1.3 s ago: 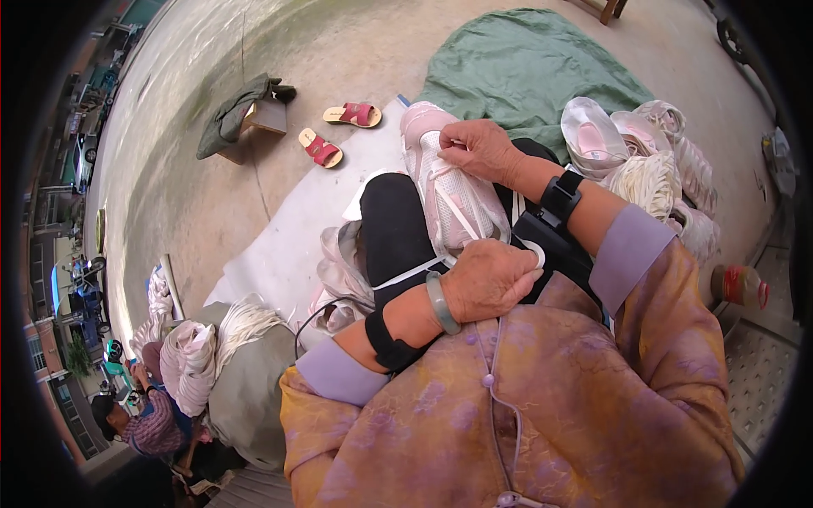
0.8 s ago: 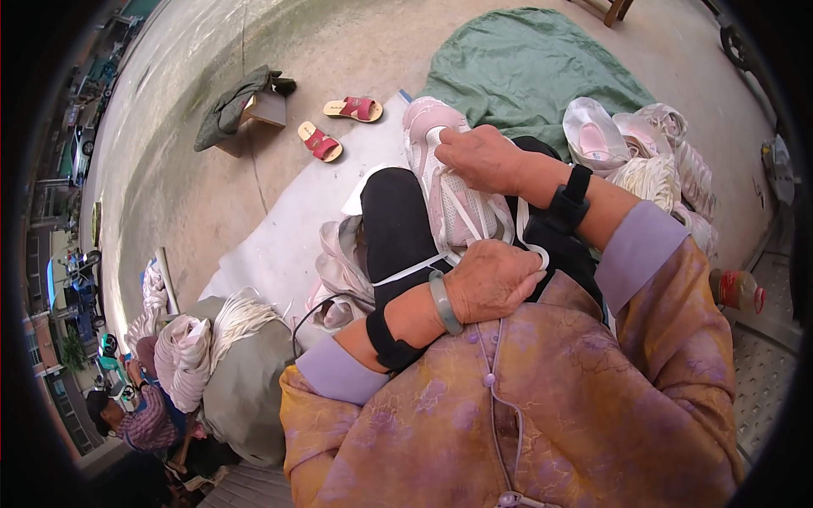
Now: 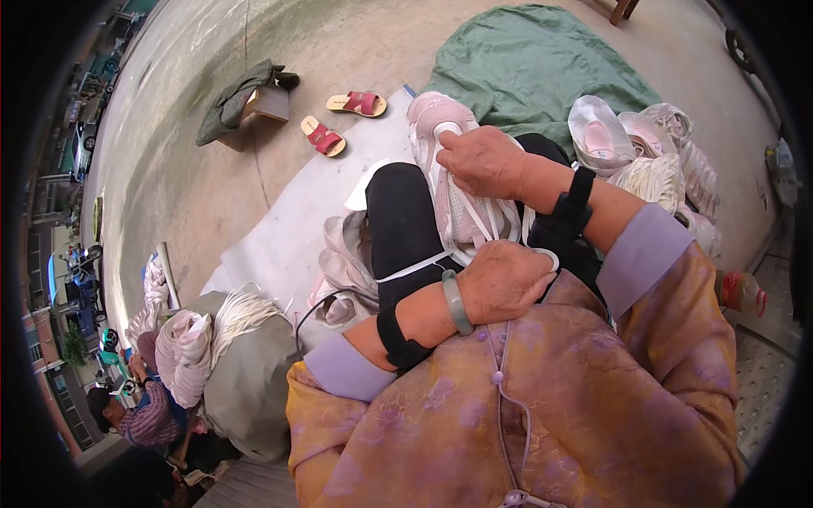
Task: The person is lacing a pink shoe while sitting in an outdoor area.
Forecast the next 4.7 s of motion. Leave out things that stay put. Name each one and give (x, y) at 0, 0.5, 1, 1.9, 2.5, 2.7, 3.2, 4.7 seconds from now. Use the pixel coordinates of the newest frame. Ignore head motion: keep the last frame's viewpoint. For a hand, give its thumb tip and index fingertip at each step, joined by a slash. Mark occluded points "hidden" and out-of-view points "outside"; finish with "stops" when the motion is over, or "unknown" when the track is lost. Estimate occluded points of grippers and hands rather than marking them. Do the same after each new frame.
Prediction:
pink sneaker: (462, 190) (454, 199) (463, 178) (460, 173) (458, 173) (457, 172) (458, 175) (465, 185)
white shoelace: (476, 218) (469, 223) (471, 217) (474, 213) (474, 201) (472, 200) (471, 202) (474, 218)
left hand: (546, 279)/(535, 278) (540, 276)/(524, 277) (540, 273)/(520, 277) (537, 269)/(516, 275) (527, 258)/(521, 255) (523, 257)/(516, 254) (521, 255)/(514, 260) (547, 287)/(528, 287)
right hand: (460, 169)/(457, 163) (412, 183)/(417, 177) (436, 146)/(446, 130) (481, 169)/(474, 159) (470, 155)/(467, 156) (471, 159)/(473, 165) (466, 157)/(475, 164) (448, 166)/(448, 158)

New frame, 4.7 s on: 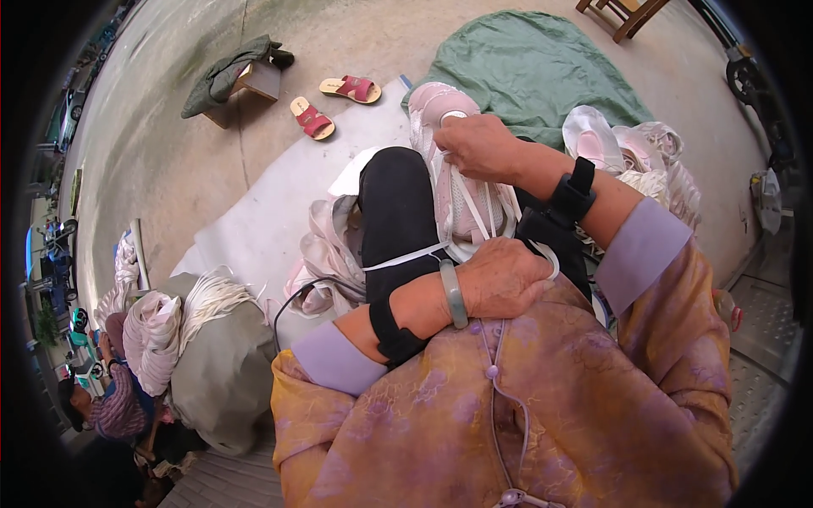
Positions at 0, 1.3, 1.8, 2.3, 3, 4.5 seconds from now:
pink sneaker: (465, 178) (457, 165) (455, 161) (465, 160) (466, 165) (468, 170)
white shoelace: (475, 211) (476, 208) (479, 205) (492, 198) (500, 197) (464, 169)
left hand: (546, 286)/(526, 285) (551, 281)/(536, 277) (551, 276)/(543, 273) (579, 279)/(560, 275) (591, 286)/(588, 281) (281, 211)/(287, 213)
right hand: (450, 156)/(450, 149) (488, 196)/(498, 184) (493, 198)/(498, 184) (507, 194)/(505, 185) (492, 228)/(484, 192) (591, 200)/(588, 194)

